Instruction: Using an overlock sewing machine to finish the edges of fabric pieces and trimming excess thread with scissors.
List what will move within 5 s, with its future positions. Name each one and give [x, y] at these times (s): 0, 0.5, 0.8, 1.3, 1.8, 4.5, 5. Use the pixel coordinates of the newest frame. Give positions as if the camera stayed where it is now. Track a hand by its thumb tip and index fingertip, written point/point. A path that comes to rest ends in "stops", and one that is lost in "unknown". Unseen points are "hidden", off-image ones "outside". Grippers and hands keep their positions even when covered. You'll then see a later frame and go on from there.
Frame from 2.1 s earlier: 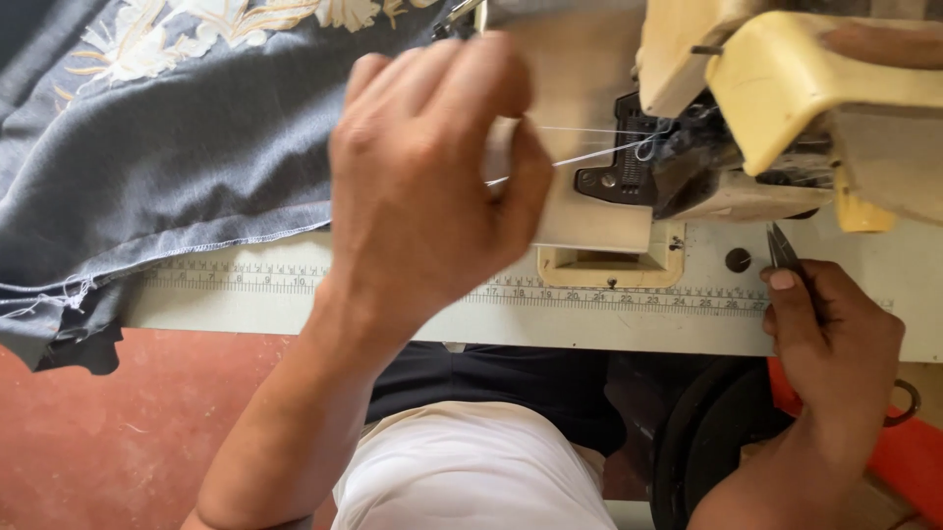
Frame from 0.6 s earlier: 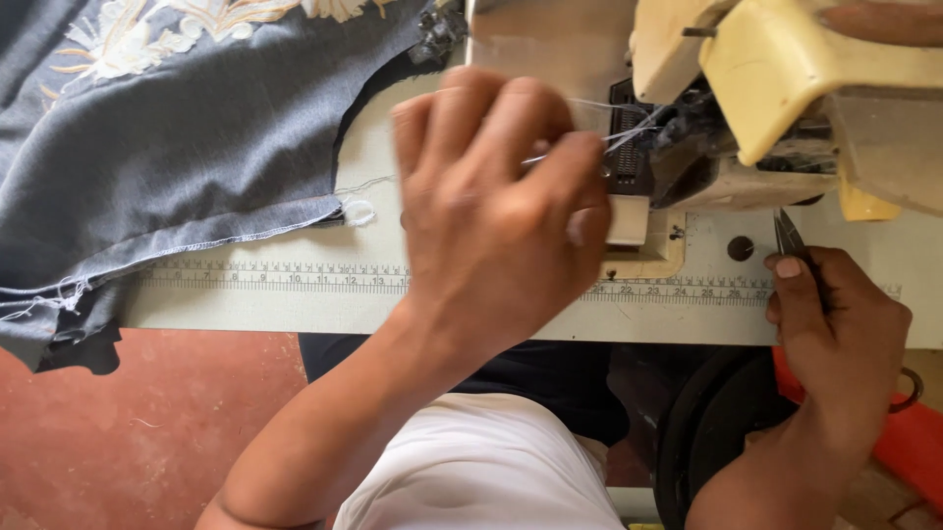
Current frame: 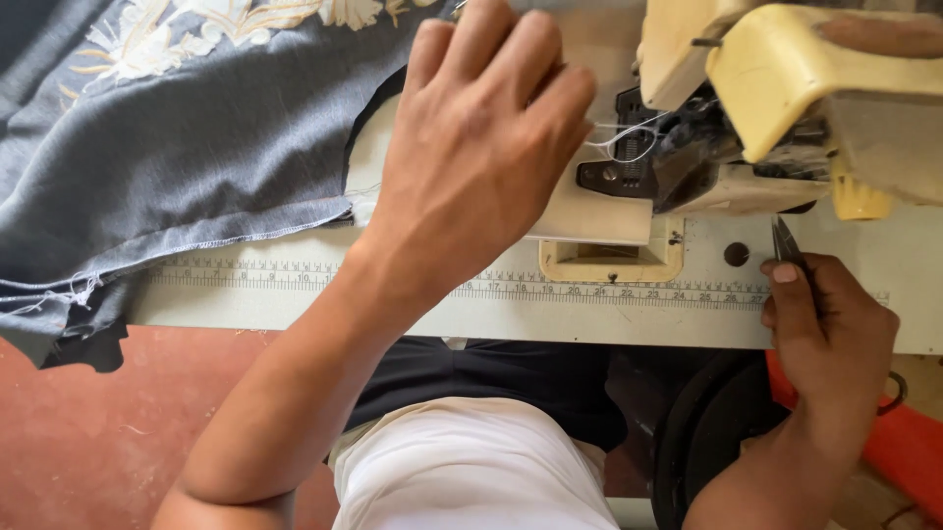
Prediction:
black tailor's scissors: [822, 306] [691, 370] [587, 305] [555, 304] [627, 342] hidden [791, 369]
white thread strands: [611, 137] [553, 148] [565, 143] [559, 147] [599, 139] hidden hidden
metal presser foot arm: outside outside outside [608, 78] [599, 90] hidden hidden
left hand: [587, 108]/[551, 108] [450, 163]/[416, 170] [435, 91]/outside [601, 146]/[629, 36] [545, 114]/outside unknown
right hand: [784, 268]/[772, 267] [597, 365]/[640, 255] [456, 288]/[553, 130] [468, 306]/[516, 236] [521, 293]/[542, 242] [673, 148]/[680, 190] [697, 303]/[742, 303]

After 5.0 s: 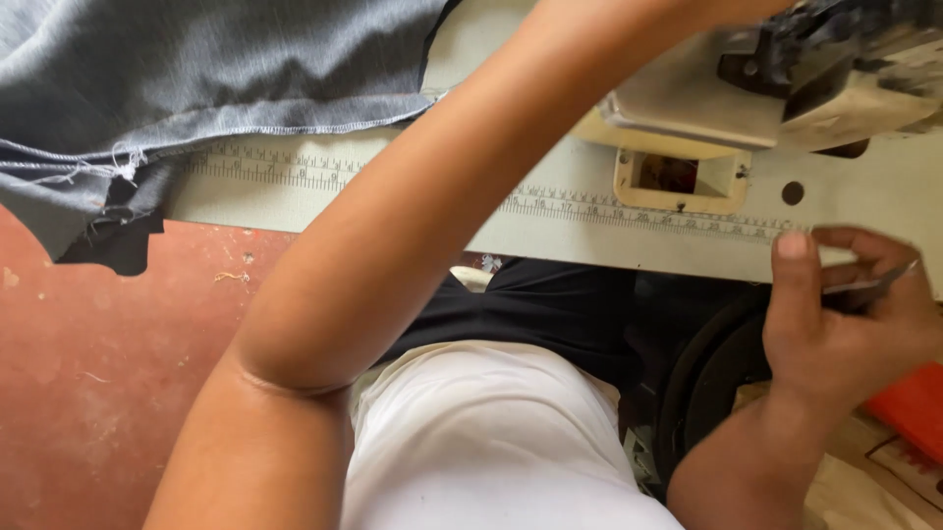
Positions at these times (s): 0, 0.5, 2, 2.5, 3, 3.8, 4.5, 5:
gray embroidered garment: [192, 66] [192, 66] [192, 66] [192, 66] outside outside outside outside
black tailor's scissors: [872, 291] hidden [771, 243] hidden hidden hidden hidden hidden
white thread strands: hidden [742, 45] [530, 280] hidden hidden hidden hidden hidden
right hand: [785, 229]/[818, 234] [885, 330]/[801, 281] [753, 217]/[754, 212] unknown

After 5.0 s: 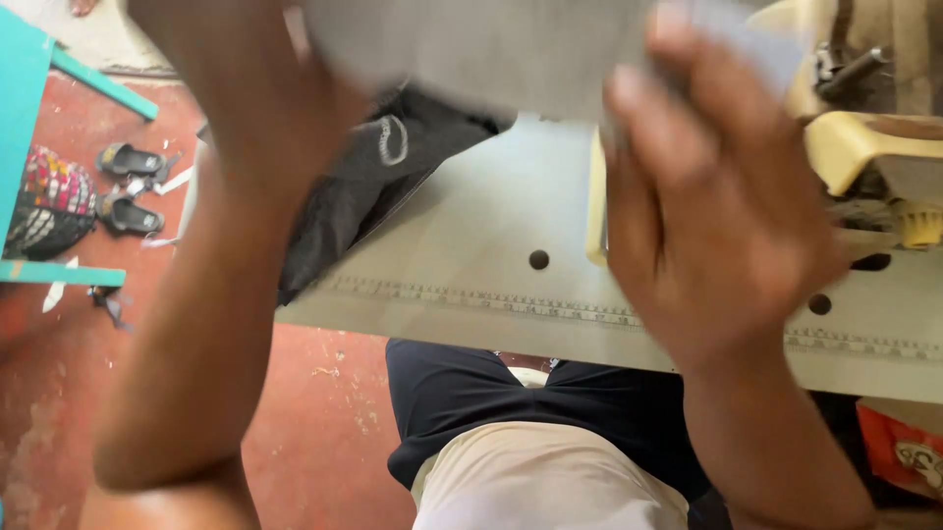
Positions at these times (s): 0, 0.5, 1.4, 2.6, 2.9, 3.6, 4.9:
gray embroidered garment: [413, 118] [470, 159] [520, 149] [523, 150] [511, 145] [498, 150] [521, 163]
left hand: [372, 75]/[368, 34] [658, 299]/[698, 264] [716, 287]/[737, 235] [714, 283]/[726, 225] [723, 283]/[722, 217] [703, 291]/[718, 205] [705, 310]/[723, 216]
right hand: [615, 126]/[620, 97] [668, 291]/[686, 257] [712, 297]/[740, 246] [732, 292]/[757, 252] [773, 311]/[795, 284] [773, 307]/[789, 292] [778, 301]/[787, 290]

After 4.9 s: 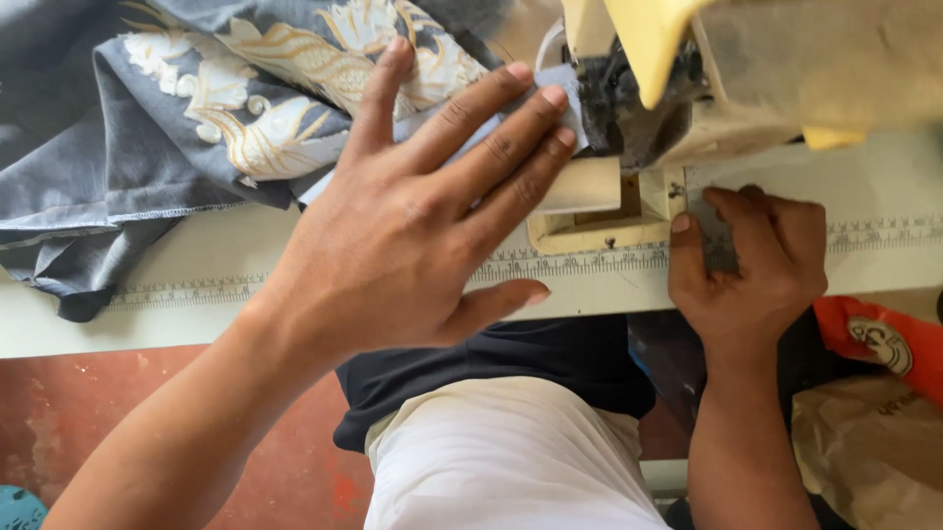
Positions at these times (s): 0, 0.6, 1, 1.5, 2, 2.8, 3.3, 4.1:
gray embroidered garment: [236, 118] [226, 130] [300, 124] [239, 194] [244, 180] [272, 202] [252, 243] [261, 188]
left hand: [558, 286]/[572, 138] [531, 296]/[560, 123] [585, 337]/[570, 161] [607, 352]/[578, 182] [587, 299]/[573, 158] [546, 237]/[581, 180] [573, 271]/[585, 195] [564, 216]/[566, 204]
right hand: [695, 216]/[707, 199] [705, 221]/[717, 201] [701, 217]/[714, 198] [702, 223]/[715, 205] [562, 281]/[556, 253] [494, 289]/[496, 284] [548, 309]/[544, 319] [549, 281]/[559, 290]

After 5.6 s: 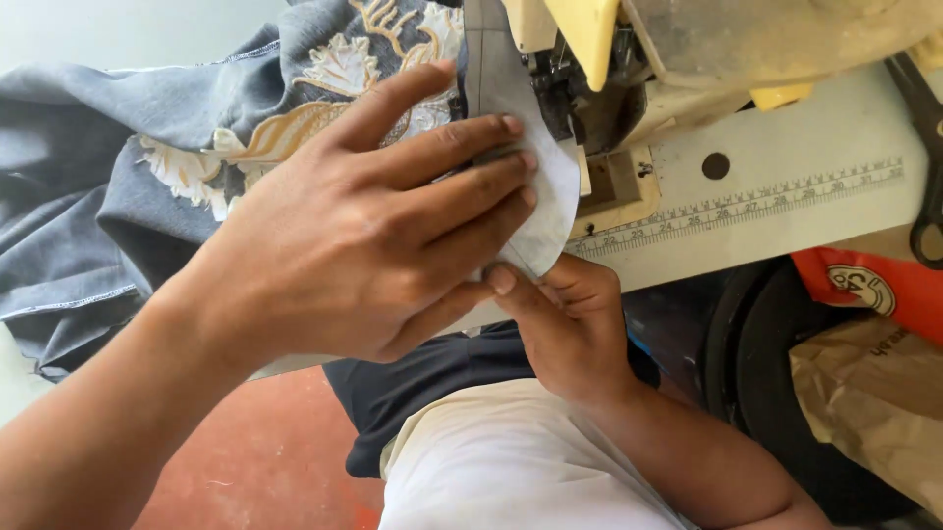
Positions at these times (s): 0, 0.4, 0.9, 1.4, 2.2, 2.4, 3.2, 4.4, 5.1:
gray embroidered garment: [214, 162] [230, 146] [231, 133] [176, 144] [206, 165] [196, 155] [214, 181] [169, 212] [213, 218]
left hand: [523, 266]/[530, 197] [481, 309]/[526, 198] [495, 271]/[527, 164] [493, 268]/[511, 153] [498, 293]/[545, 164] [506, 286]/[547, 158] [534, 292]/[562, 140] [530, 282]/[546, 131] [580, 311]/[559, 142]
right hand: [502, 277]/[495, 292] [500, 255]/[521, 299] [511, 225]/[498, 262] [566, 218]/[572, 213] [596, 195]/[597, 199] [591, 194]/[595, 194] [609, 193]/[608, 198] [600, 193]/[600, 190] [608, 191]/[608, 196]

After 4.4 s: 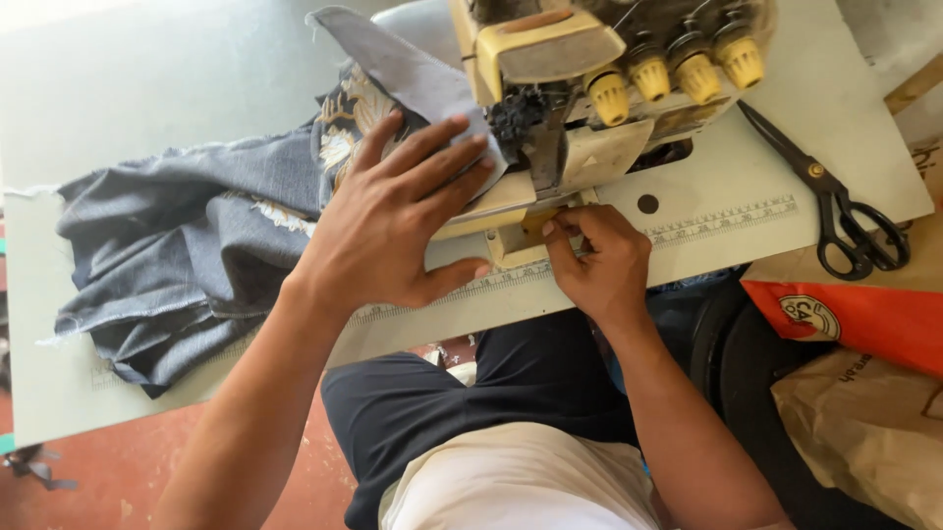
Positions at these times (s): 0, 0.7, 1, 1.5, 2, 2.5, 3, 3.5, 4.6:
gray embroidered garment: [258, 213] [285, 215] [285, 202] [293, 213] [271, 213] [274, 214] [300, 158] [291, 133] [307, 129]
left hand: [492, 263]/[496, 163] [527, 281]/[504, 169] [527, 274]/[505, 164] [532, 280]/[508, 169] [537, 278]/[507, 165] [486, 279]/[453, 175] [175, 106]/[187, 79] [455, 189]/[472, 171] [459, 193]/[493, 174]
right hand: [555, 225]/[555, 224] [559, 222]/[559, 226] [560, 220]/[558, 224] [561, 222]/[561, 225] [557, 227]/[557, 234] [503, 238]/[505, 221] [428, 230]/[426, 212] [436, 241]/[433, 226] [481, 260]/[493, 206]

